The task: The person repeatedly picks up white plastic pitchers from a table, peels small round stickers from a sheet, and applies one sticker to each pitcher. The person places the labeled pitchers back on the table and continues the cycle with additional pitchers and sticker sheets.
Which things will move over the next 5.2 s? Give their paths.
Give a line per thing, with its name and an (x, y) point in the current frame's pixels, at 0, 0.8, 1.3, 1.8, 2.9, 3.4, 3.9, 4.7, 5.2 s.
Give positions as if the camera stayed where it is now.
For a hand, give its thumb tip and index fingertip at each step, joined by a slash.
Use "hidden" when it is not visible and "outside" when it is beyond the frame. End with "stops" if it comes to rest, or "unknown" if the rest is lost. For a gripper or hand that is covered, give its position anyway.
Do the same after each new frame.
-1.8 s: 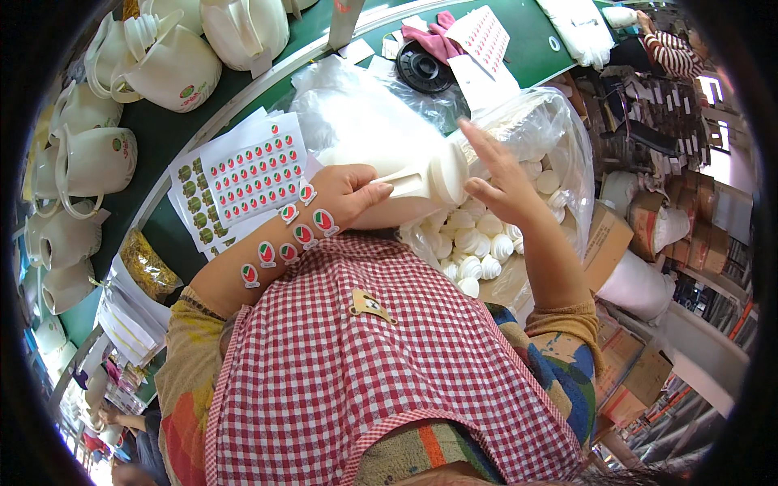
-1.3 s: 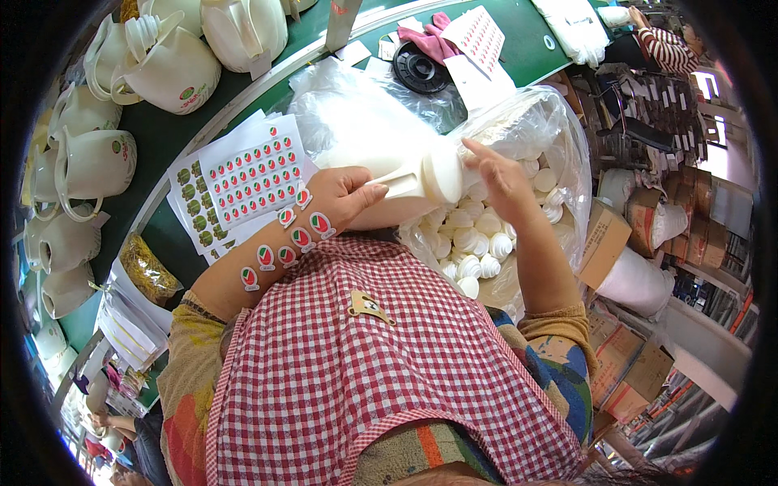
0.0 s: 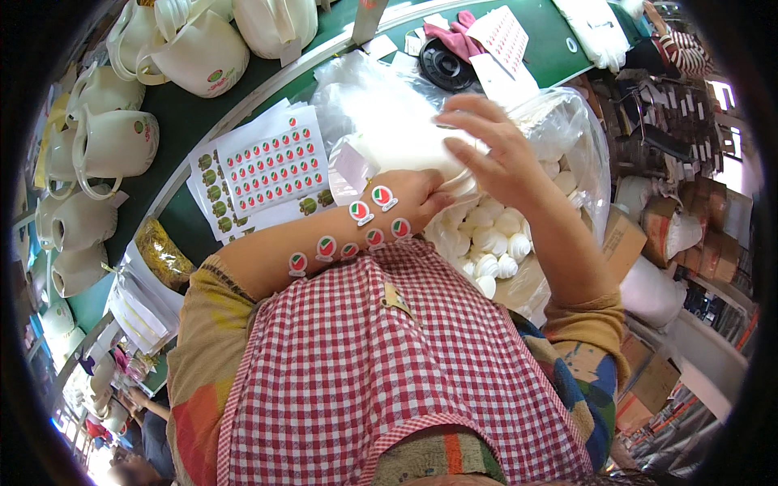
white plastic pitcher: (407, 148) (401, 126) (384, 140) (380, 142) (466, 49) outside outside stops
white plastic pitcher: (276, 24) (276, 24) (276, 24) (276, 24) (276, 24) (276, 24) outside (350, 118) (362, 147)
round red and green sticker: (383, 197) (394, 192) (440, 159) (381, 176) hidden hidden hidden hidden hidden
round red and green sticker: (401, 228) (411, 218) (315, 100) (334, 102) (430, 154) (262, 82) (276, 70) (295, 212) (325, 221)
round red and green sticker: (374, 238) (385, 229) (298, 127) (321, 123) (405, 163) (256, 101) (274, 83) (275, 227) (301, 235)
left hand: (447, 193)/(436, 191) (444, 182)/(439, 183) (370, 79)/(375, 79) (372, 82)/(375, 84) (470, 128)/(465, 119) (289, 34)/(280, 28) (287, 19)/(300, 28) (356, 170)/(362, 165) (381, 187)/(371, 191)
right hand: (449, 143)/(450, 122) (402, 182)/(401, 174) (447, 151)/(442, 152) (384, 171)/(386, 173) (486, 86)/(480, 80) outside outside (432, 155)/(405, 85) (435, 162)/(443, 111)

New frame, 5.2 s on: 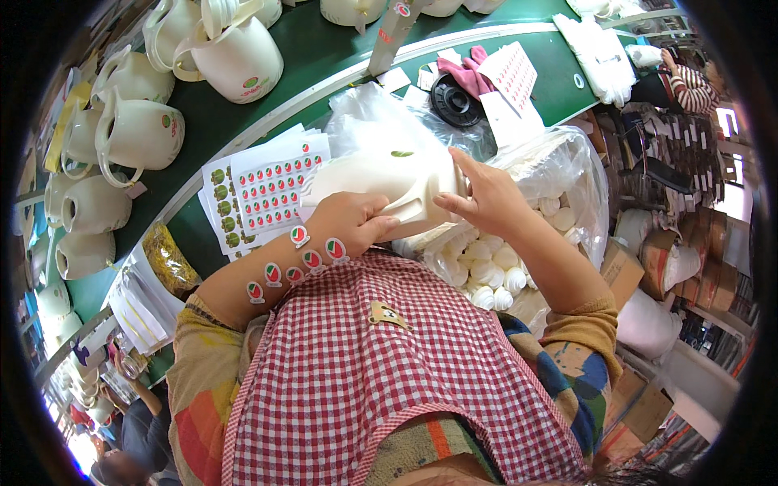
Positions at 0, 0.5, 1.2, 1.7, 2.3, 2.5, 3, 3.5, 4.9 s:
white plastic pitcher: (379, 188) (383, 177) (418, 166) (421, 170) (408, 156) (399, 166) (404, 158) (386, 161) (378, 157)
round red and green sticker: (336, 249) (332, 247) hidden hidden hidden (390, 215) (400, 215) (429, 192) (383, 189)
round red and green sticker: (312, 260) (313, 259) hidden hidden hidden (369, 228) (381, 221) (318, 141) (322, 135)
left hand: (391, 222)/(380, 224) (385, 211)/(384, 207) (372, 201)/(368, 206) (371, 185)/(365, 193) (398, 184)/(396, 181) (435, 182)/(425, 181) (439, 184)/(444, 166) (382, 102)/(387, 104) (377, 98)/(380, 102)
right hand: (441, 202)/(453, 152) (466, 171)/(471, 147) (427, 177)/(430, 124) (431, 199)/(420, 157) (422, 146)/(427, 114) (434, 136)/(443, 116) (414, 208)/(410, 200) (434, 187)/(434, 184) (392, 196)/(409, 190)

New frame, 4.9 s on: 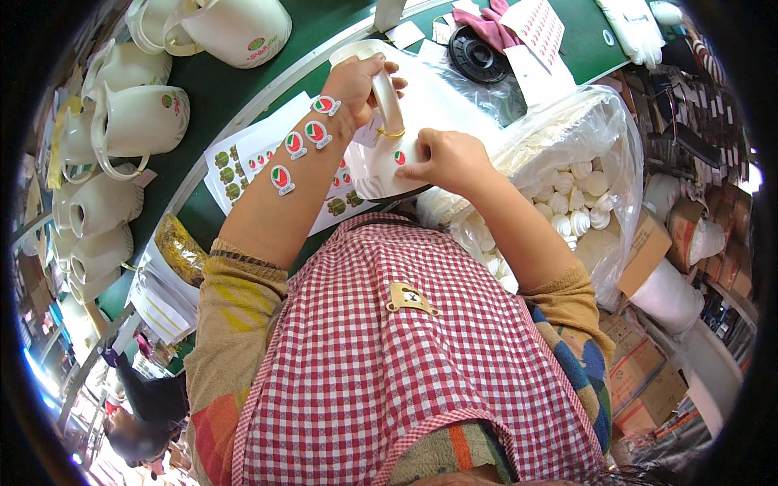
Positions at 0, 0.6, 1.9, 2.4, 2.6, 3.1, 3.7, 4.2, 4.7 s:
white plastic pitcher: (389, 128) (569, 24) outside outside outside outside outside stops
white plastic pitcher: outside outside outside outside outside outside outside outside (295, 25)
left hand: (384, 57)/(388, 61) (479, 103)/(467, 88) (380, 106)/(375, 71) (381, 108)/(375, 74) (379, 110)/(374, 75) (378, 114)/(373, 78) outside outside (204, 80)/(211, 99)
right hand: (411, 166)/(429, 157) (577, 60)/(580, 55) outside outside outside outside (562, 72)/(555, 71) (561, 153)/(556, 147) (529, 147)/(536, 113)

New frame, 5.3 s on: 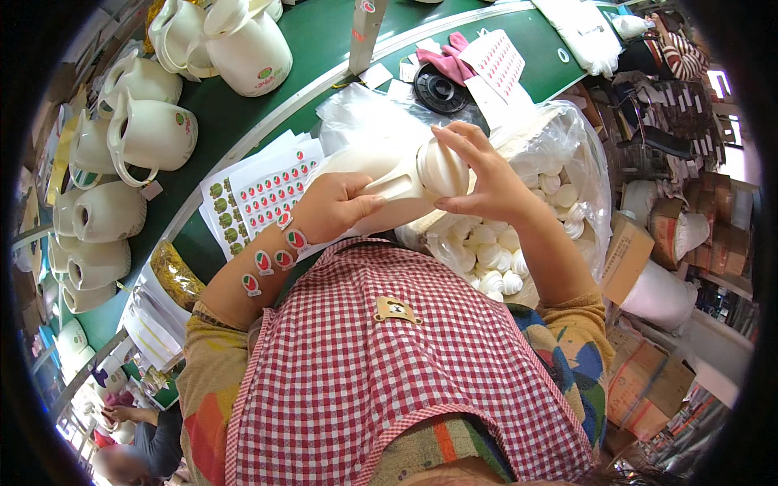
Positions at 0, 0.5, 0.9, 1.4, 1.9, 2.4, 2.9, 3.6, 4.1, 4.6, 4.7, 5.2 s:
white plastic pitcher: (383, 182) (385, 190) (385, 189) (385, 188) (385, 188) (393, 156) (380, 140) (375, 175) (377, 177) (379, 177) (379, 177) (385, 175)
round red and green sticker: (295, 238) (317, 246) (318, 253) (316, 253) (305, 247) (355, 213) (388, 198) (421, 201) (413, 205) (391, 202) (391, 202) (395, 207)
left hand: (379, 200)/(377, 202) (391, 213)/(385, 215) (393, 213)/(387, 214) (391, 212)/(386, 212) (385, 208)/(383, 211) (427, 162)/(423, 174) (436, 148)/(427, 131) (370, 112)/(377, 114) (366, 113)/(368, 116) (372, 112)/(374, 115) (372, 112)/(375, 115) (390, 135)/(390, 130)
right hand: (446, 206)/(434, 133) (438, 195)/(451, 143) (472, 169)/(469, 143) (446, 212)/(446, 151) (437, 203)/(435, 149) (423, 113)/(431, 91) (401, 194)/(400, 183) (426, 195)/(427, 197) (412, 201)/(412, 202) (395, 198)/(393, 194) (393, 198)/(394, 193) (426, 189)/(434, 181)

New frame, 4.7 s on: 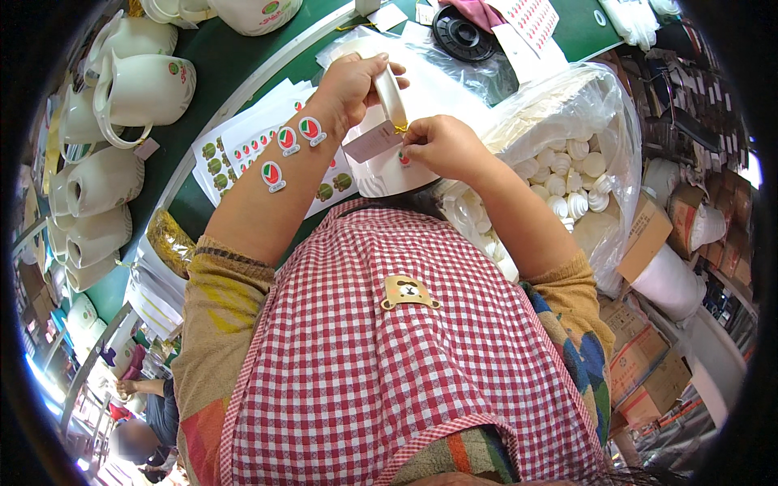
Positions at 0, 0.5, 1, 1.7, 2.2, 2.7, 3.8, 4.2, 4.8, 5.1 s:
white plastic pitcher: (391, 128) (399, 126) (508, 7) outside outside outside stops
white plastic pitcher without lid: hidden hidden outside outside outside outside (572, 15) stops
left hand: (383, 54)/(388, 58) (405, 81)/(405, 75) (436, 73)/(429, 67) (325, 81)/(315, 53) (324, 87)/(313, 58) (323, 85)/(312, 57) (337, 75)/(326, 48) (337, 80)/(324, 54) (330, 75)/(319, 49) (441, 91)/(444, 50)
right hand: (408, 153)/(409, 148) (447, 146)/(456, 137) (545, 21)/(547, 14) outside outside outside outside outside outside (519, 20)/(509, 20)

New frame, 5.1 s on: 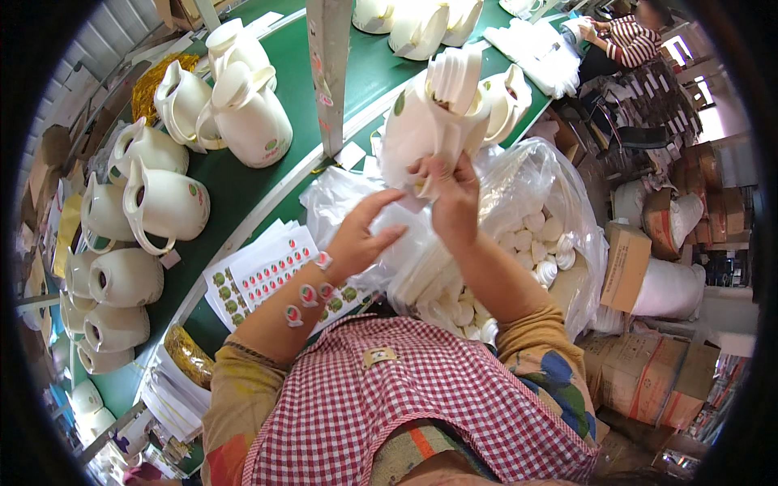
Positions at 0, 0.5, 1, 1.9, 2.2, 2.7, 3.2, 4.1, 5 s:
white plastic pitcher: (432, 136) (394, 236) (343, 279) (297, 231) (296, 226) (305, 231) (329, 239) (360, 302) (354, 289)
white screw lid: (453, 77) (401, 152) (354, 131) hidden hidden (399, 67) (348, 196) (400, 307) (383, 282)
left hand: (393, 226)/(391, 192) (375, 261)/(388, 260) (296, 301)/(311, 305) (247, 272)/(265, 274) (238, 268)/(259, 270) (249, 266)/(267, 267) (303, 272)/(312, 283) (363, 319)/(365, 322) (356, 298)/(358, 309)
right hand: (434, 159)/(427, 161) (384, 267)/(373, 259) (425, 191)/(429, 175) (330, 86)/(329, 54) (354, 78)/(365, 57) (389, 78)/(404, 60) (369, 187)/(358, 170) (433, 306)/(396, 275) (406, 288)/(388, 252)

